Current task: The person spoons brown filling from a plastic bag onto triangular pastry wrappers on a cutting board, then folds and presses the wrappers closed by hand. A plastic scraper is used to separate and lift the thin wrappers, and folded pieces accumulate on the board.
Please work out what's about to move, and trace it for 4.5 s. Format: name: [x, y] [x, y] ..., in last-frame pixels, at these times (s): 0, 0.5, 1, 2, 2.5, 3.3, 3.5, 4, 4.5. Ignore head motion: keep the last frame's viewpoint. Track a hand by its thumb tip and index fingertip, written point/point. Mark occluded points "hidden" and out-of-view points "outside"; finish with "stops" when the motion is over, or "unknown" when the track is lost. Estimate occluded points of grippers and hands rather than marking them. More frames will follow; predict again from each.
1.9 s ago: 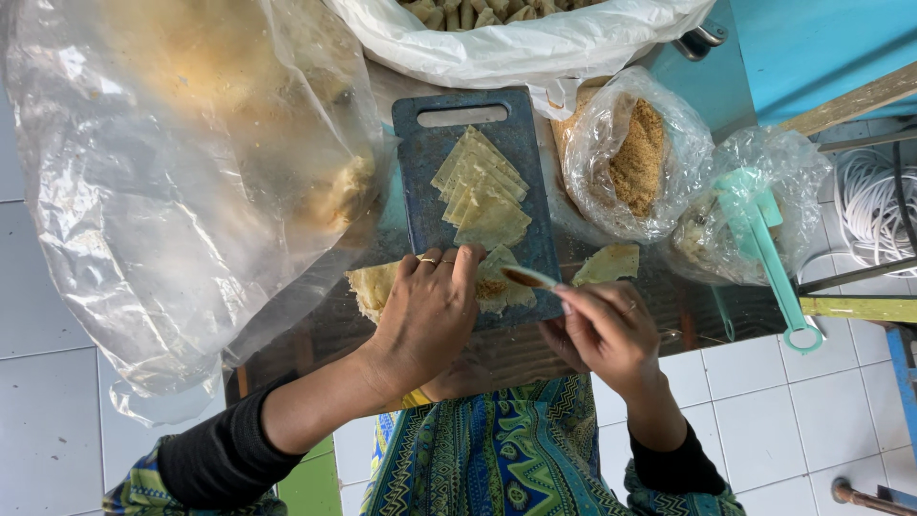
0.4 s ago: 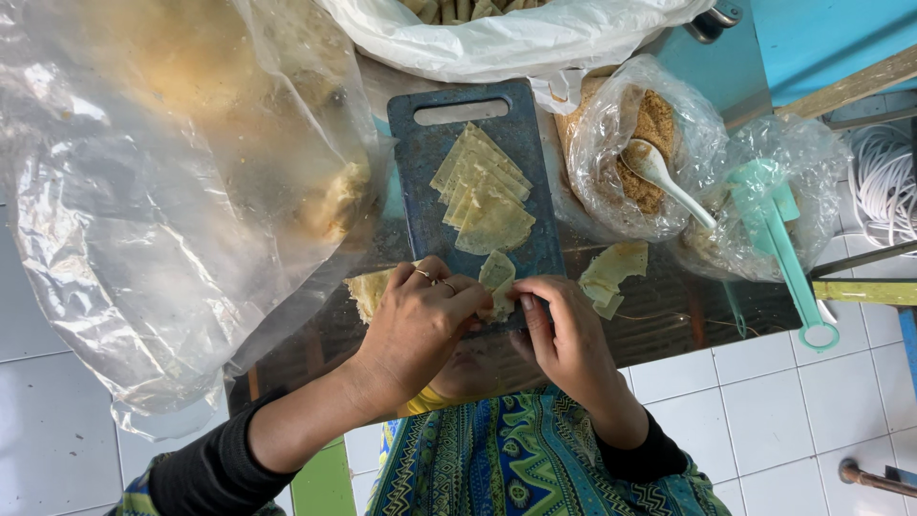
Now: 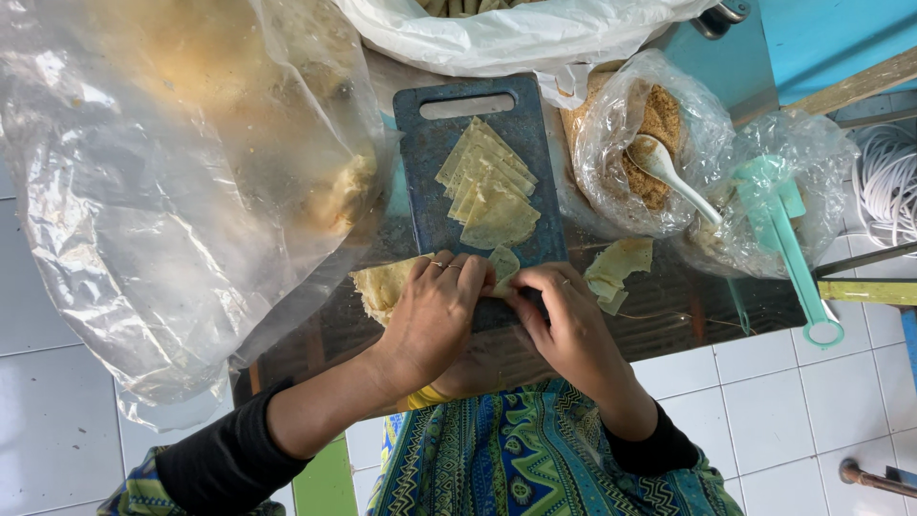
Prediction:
triangular pastry wrapper: [502, 274] [501, 272] [500, 270] [502, 268] [503, 273] [499, 249] [532, 190] hidden hidden
triangular pastry wrapper: [499, 218] [499, 218] [499, 218] [499, 218] [499, 218] [499, 218] [499, 218] [499, 218] [542, 166]
left hand: [468, 298]/[482, 279] [466, 303]/[485, 267] [482, 289]/[479, 278] [489, 271]/[474, 262] [490, 278]/[479, 272] [463, 250]/[461, 214] [465, 253]/[458, 215] [443, 243]/[461, 214] [456, 239]/[459, 209]
right hand: [512, 302]/[518, 279] [516, 300]/[510, 276] [517, 291]/[516, 279] [520, 280]/[525, 271] [520, 279]/[524, 272] [527, 258]/[514, 217] [566, 202]/[574, 170] [508, 216]/[510, 204] [560, 173]/[558, 161]

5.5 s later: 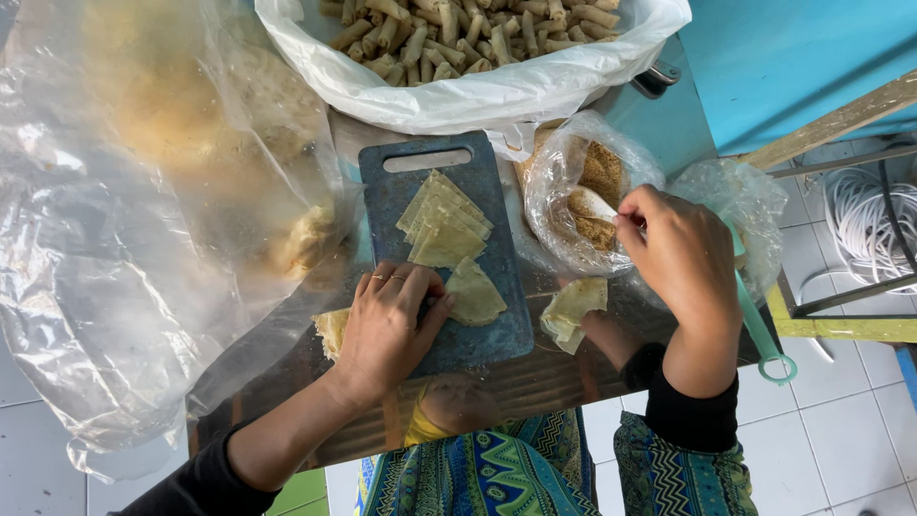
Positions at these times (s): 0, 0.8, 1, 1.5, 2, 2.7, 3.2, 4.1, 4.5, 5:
white plastic spoon: [600, 209] [593, 194] [598, 191] [594, 189] [615, 207] [495, 299] [488, 307] [612, 226] stops
triangular pastry wrapper: [471, 294] [471, 294] [471, 294] [471, 294] [471, 294] [460, 307] [459, 305] [455, 314] [452, 310] [453, 302]
left hand: [449, 301]/[434, 293] [440, 307]/[432, 284] [439, 304]/[430, 281] [434, 303]/[426, 278] [439, 317]/[433, 286] [446, 326]/[436, 280] [432, 316]/[433, 282] [429, 349]/[433, 326] [424, 347]/[433, 326] [427, 326]/[435, 302]
right hand: [618, 218]/[631, 212] [612, 197]/[612, 189] [617, 194]/[614, 185] [614, 193]/[613, 182] [643, 213]/[641, 203] [526, 307]/[512, 290] [531, 323]/[509, 307] [483, 324]/[491, 313] [472, 342]/[469, 312] [478, 317]/[470, 298]

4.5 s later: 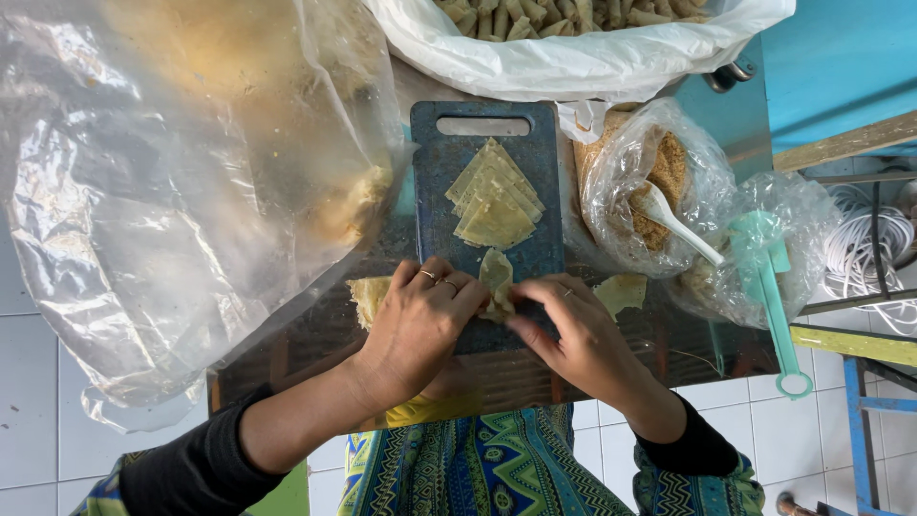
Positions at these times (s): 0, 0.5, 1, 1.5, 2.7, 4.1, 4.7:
left hand: [461, 321]/[474, 302] [466, 300]/[479, 277] [488, 296]/[478, 284] [482, 296]/[476, 287] [475, 284]/[467, 264] [449, 271]/[453, 235] [470, 277]/[461, 220]
right hand: [512, 322]/[515, 292] [516, 296]/[513, 276] [512, 294]/[516, 283] [512, 296]/[511, 282] [521, 291]/[509, 275] [529, 264]/[503, 258] [535, 247]/[517, 235]

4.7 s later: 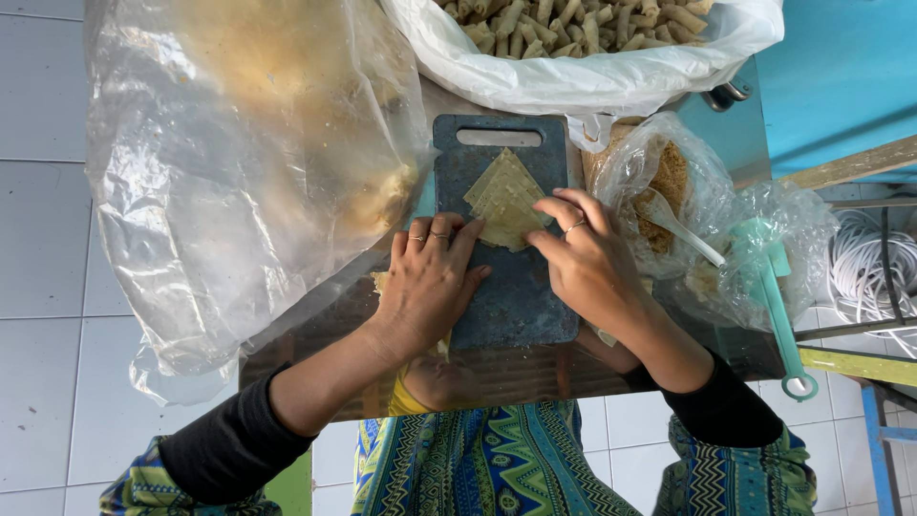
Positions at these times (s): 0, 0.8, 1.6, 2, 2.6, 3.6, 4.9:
white plastic spoon: [672, 222] [672, 222] [672, 222] [669, 219] [664, 202] [552, 292] [540, 291]
triangular pastry wrapper: [509, 216] [505, 211] [523, 285] [523, 285] [523, 285] [514, 286] [513, 286]
left hand: [486, 273]/[479, 220] [481, 275]/[478, 218] [495, 292]/[482, 271] [496, 292]/[485, 283] [500, 288]/[494, 268] [510, 311]/[497, 264] [474, 289]/[490, 254]
right hand: [548, 246]/[531, 235] [512, 244]/[514, 229] [631, 247]/[635, 229] [675, 237]/[690, 233] [685, 212]/[684, 205] [590, 298]/[586, 288] [572, 291]/[568, 287]

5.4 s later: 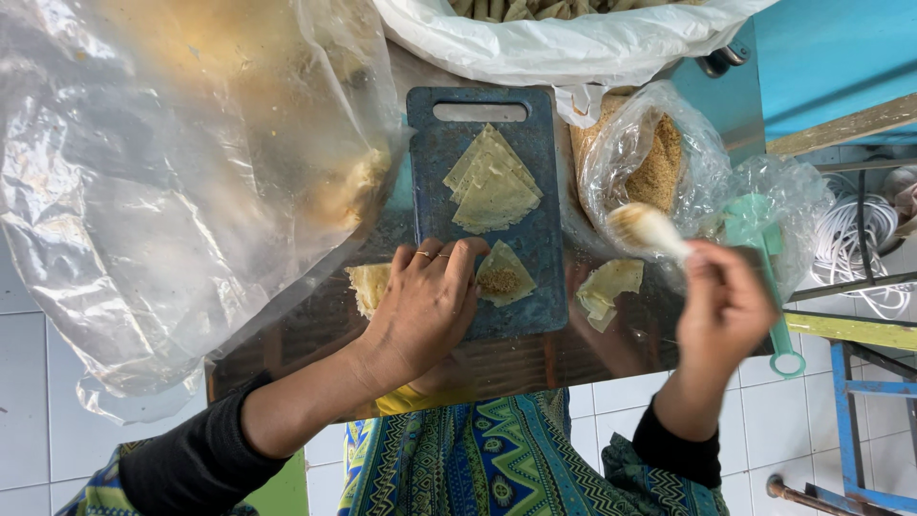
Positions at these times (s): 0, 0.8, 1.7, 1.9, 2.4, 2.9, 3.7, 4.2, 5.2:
white plastic spoon: [659, 234] [663, 207] stops
triangular pastry wrapper: [503, 275] [500, 276] [500, 272] [500, 271] [497, 268] [496, 266] [495, 262] [497, 254] hidden
left hand: [470, 288]/[480, 248] [475, 309]/[484, 271] [468, 300]/[481, 286] [481, 288]/[484, 276] [477, 278]/[479, 258] [483, 277]/[472, 270] [482, 269]/[466, 261] [481, 258]/[473, 250] [447, 225]/[456, 189]
right hand: [691, 252]/[689, 244] [522, 293]/[533, 283] [512, 308]/[514, 287] [519, 298]/[516, 281] [517, 282]/[518, 269] [514, 276]/[519, 266] [512, 268]/[520, 256] [518, 259]/[516, 244] [503, 195]/[508, 184]

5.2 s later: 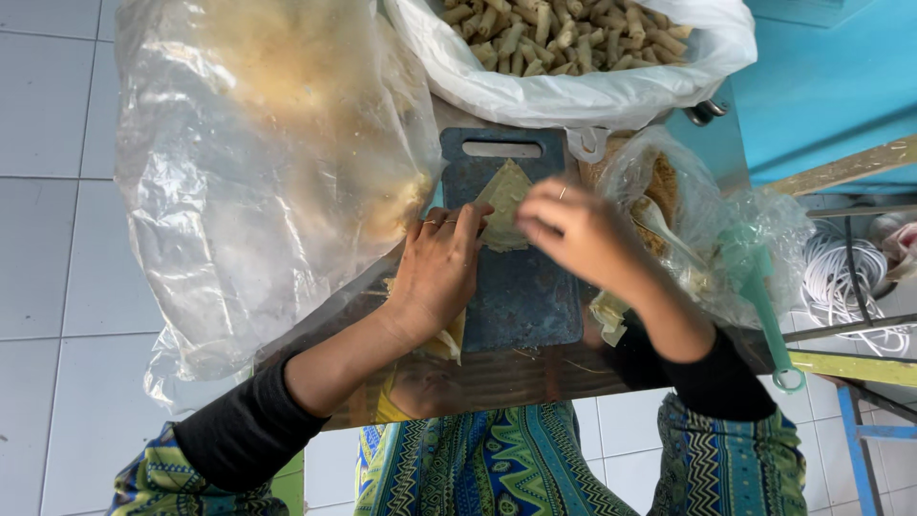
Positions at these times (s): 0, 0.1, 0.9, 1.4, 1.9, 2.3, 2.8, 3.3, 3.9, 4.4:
white plastic spoon: [663, 229] [663, 229] [663, 229] [655, 225] [657, 203] [664, 208] [670, 207] [564, 287] [541, 292] [538, 290]
triangular pastry wrapper: [503, 218] [506, 219] [523, 270] [532, 278] [532, 278] [531, 280] [520, 281] [516, 282] stops
left hand: [474, 243]/[484, 211] [471, 243]/[485, 210] [489, 252]/[489, 228] [503, 288]/[492, 276] [507, 294]/[489, 277] [509, 290]/[495, 283] [493, 280]/[490, 261] [502, 303]/[496, 262] [505, 312]/[500, 272] [491, 304]/[490, 260]
right hand: [525, 217]/[529, 208] [514, 254]/[516, 240] [560, 261]/[553, 244] [660, 244]/[671, 233] [669, 219]/[673, 207] [678, 227]/[682, 214] [682, 227]/[689, 214] [592, 301]/[595, 283] [549, 345]/[569, 304] [566, 303]/[567, 288]

